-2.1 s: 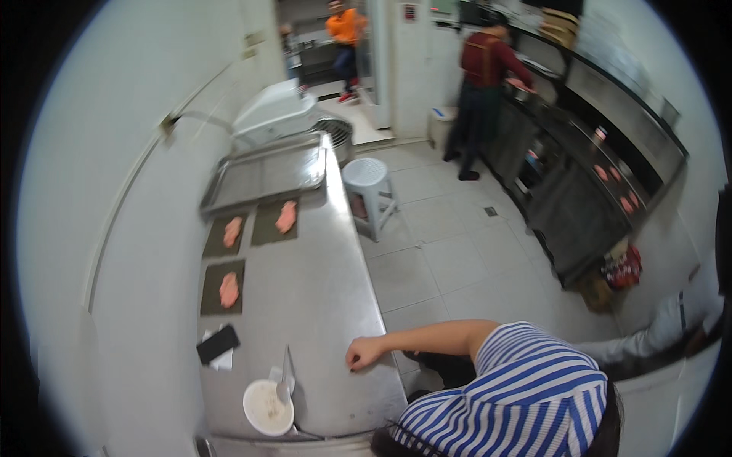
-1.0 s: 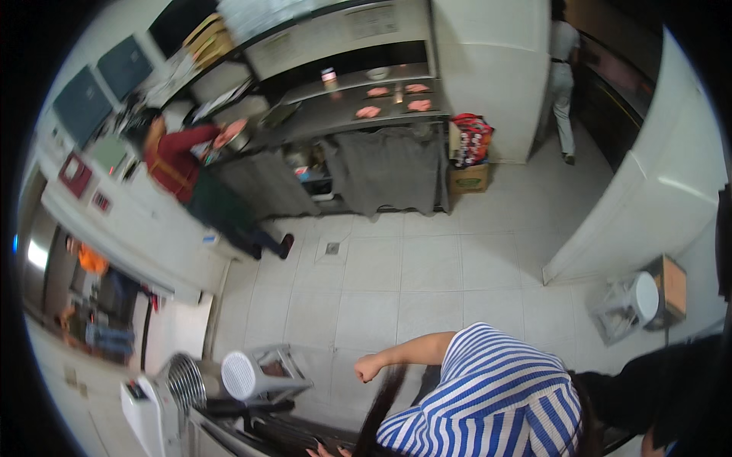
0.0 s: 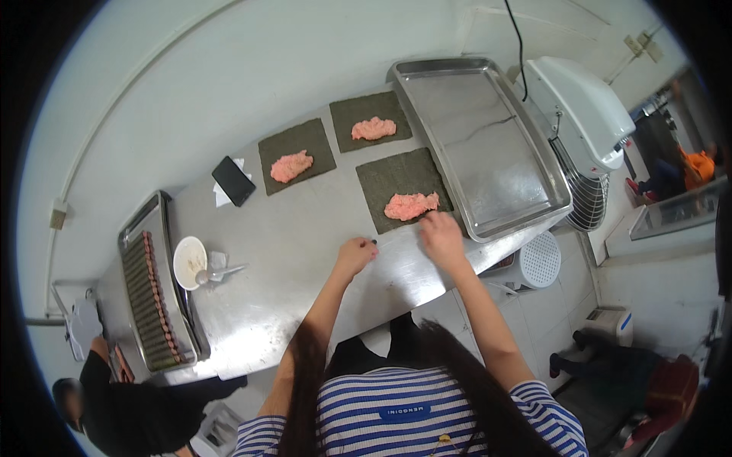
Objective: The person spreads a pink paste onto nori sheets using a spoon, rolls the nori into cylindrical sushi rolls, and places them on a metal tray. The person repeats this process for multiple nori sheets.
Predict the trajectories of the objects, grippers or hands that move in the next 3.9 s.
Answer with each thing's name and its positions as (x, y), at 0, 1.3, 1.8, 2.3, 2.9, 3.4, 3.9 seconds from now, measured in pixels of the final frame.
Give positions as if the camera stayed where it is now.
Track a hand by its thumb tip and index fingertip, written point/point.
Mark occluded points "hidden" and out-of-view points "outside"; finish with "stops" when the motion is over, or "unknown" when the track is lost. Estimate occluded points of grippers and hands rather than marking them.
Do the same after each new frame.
nori sheet with pink paste: (404, 190) (218, 351) (200, 367) stops
metal spoon: (218, 273) (229, 257) (248, 307) (248, 323) (241, 309) (234, 292) (231, 303)
left hand: (375, 247)/(374, 247) (228, 338)/(252, 323) (240, 344)/(227, 329) (247, 346)/(220, 327) (247, 347)/(218, 326) (246, 347)/(219, 326) (246, 348)/(223, 329)
right hand: (426, 233)/(426, 225) (235, 261)/(232, 251) (259, 308)/(252, 303) (258, 324)/(254, 319) (245, 311)/(247, 305) (239, 295)/(243, 294) (237, 306)/(239, 301)

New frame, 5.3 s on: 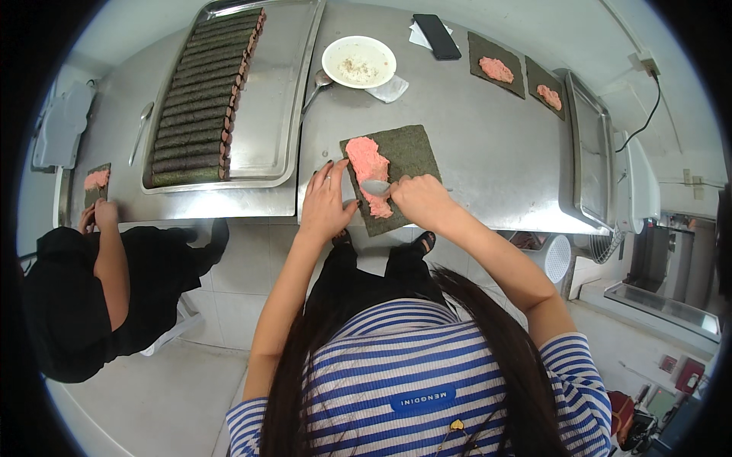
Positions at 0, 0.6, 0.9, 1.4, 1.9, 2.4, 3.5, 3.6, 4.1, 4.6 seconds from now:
metal spoon: (396, 190) (401, 212) (408, 200) (400, 207) (415, 199) (408, 200) (414, 208) (410, 201) (403, 216) (423, 204)
right hand: (403, 199)/(405, 197) (407, 221)/(408, 217) (418, 207)/(412, 199) (405, 216)/(406, 212) (430, 212)/(417, 196) (415, 206)/(413, 199) (421, 215)/(418, 207) (415, 211)/(416, 203) (406, 224)/(409, 220) (426, 209)/(427, 206)

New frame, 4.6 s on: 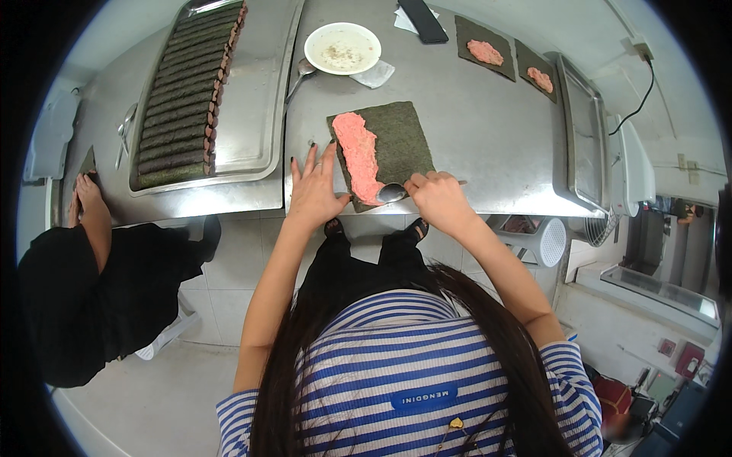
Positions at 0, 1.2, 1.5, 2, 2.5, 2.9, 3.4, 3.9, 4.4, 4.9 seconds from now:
metal spoon: (414, 190) (413, 156) (395, 152) (408, 188) (390, 168) (388, 135) (386, 117) (376, 116) (395, 133) (395, 141)
right hand: (417, 194)/(418, 191) (424, 167)/(419, 162) (409, 157)/(397, 154) (421, 185)/(407, 184) (402, 169)/(392, 168) (400, 142)/(386, 134) (395, 119)/(382, 114) (382, 125)/(382, 123) (406, 136)/(392, 131) (406, 144)/(394, 142)

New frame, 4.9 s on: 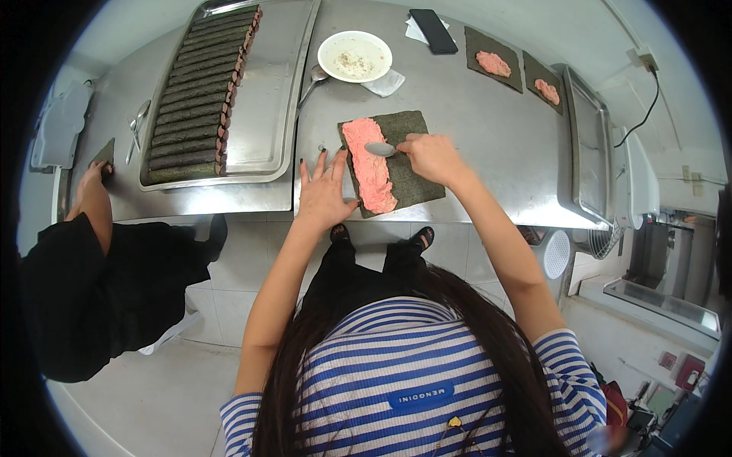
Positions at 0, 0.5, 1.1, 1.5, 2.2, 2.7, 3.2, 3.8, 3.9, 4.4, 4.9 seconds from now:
metal spoon: (403, 150) (422, 188) (401, 198) (410, 210) (410, 219) (428, 202) (414, 207) (390, 159) (390, 168) (417, 194) (404, 155)
right hand: (414, 153)/(402, 150) (433, 191)/(418, 188) (407, 206)/(407, 203) (418, 222)/(415, 213) (414, 228)/(414, 221) (432, 211)/(431, 205) (419, 217)/(415, 208) (401, 169)/(392, 166) (402, 176)/(391, 173) (426, 198)/(414, 193) (415, 164)/(402, 159)

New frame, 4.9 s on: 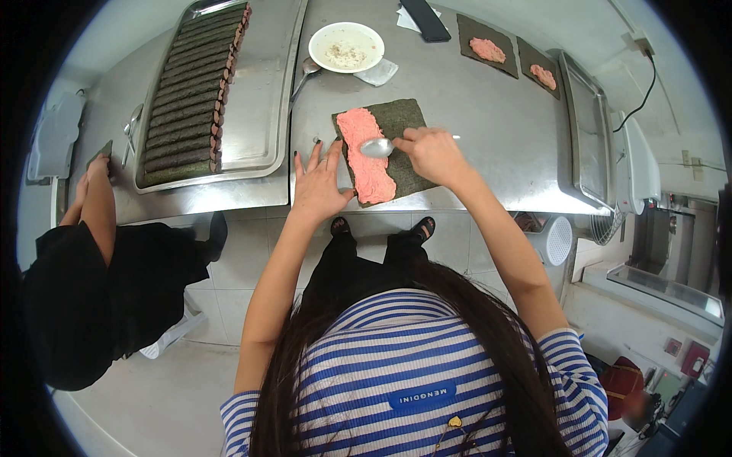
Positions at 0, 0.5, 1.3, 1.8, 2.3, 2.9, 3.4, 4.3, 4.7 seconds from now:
metal spoon: (400, 144) (405, 175) (391, 135) (392, 161) (378, 122) (379, 152) (392, 156) (388, 126) (369, 111)
right hand: (412, 153)/(398, 148) (418, 180)/(404, 177) (403, 141)/(390, 141) (403, 167)/(392, 160) (387, 127)/(375, 117) (385, 159)/(382, 151) (399, 164)/(394, 162) (395, 133)/(391, 132) (372, 117)/(374, 118)

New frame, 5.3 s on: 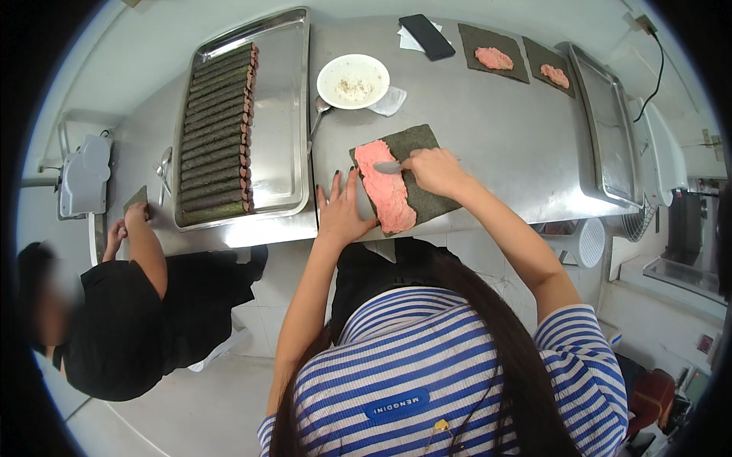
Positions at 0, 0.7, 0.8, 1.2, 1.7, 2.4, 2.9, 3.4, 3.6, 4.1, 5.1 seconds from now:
metal spoon: (409, 166) (416, 208) (418, 217) (434, 216) (420, 216) (431, 216) (424, 221) (431, 212) (449, 200) (419, 169) (416, 232)
right hand: (419, 171)/(410, 171) (426, 215)/(420, 211) (424, 220)/(426, 218) (438, 224)/(437, 218) (426, 223)/(425, 217) (435, 224)/(438, 219) (434, 227)/(425, 218) (441, 220)/(435, 214) (457, 209)/(447, 203) (429, 176)/(418, 169) (423, 239)/(421, 231)

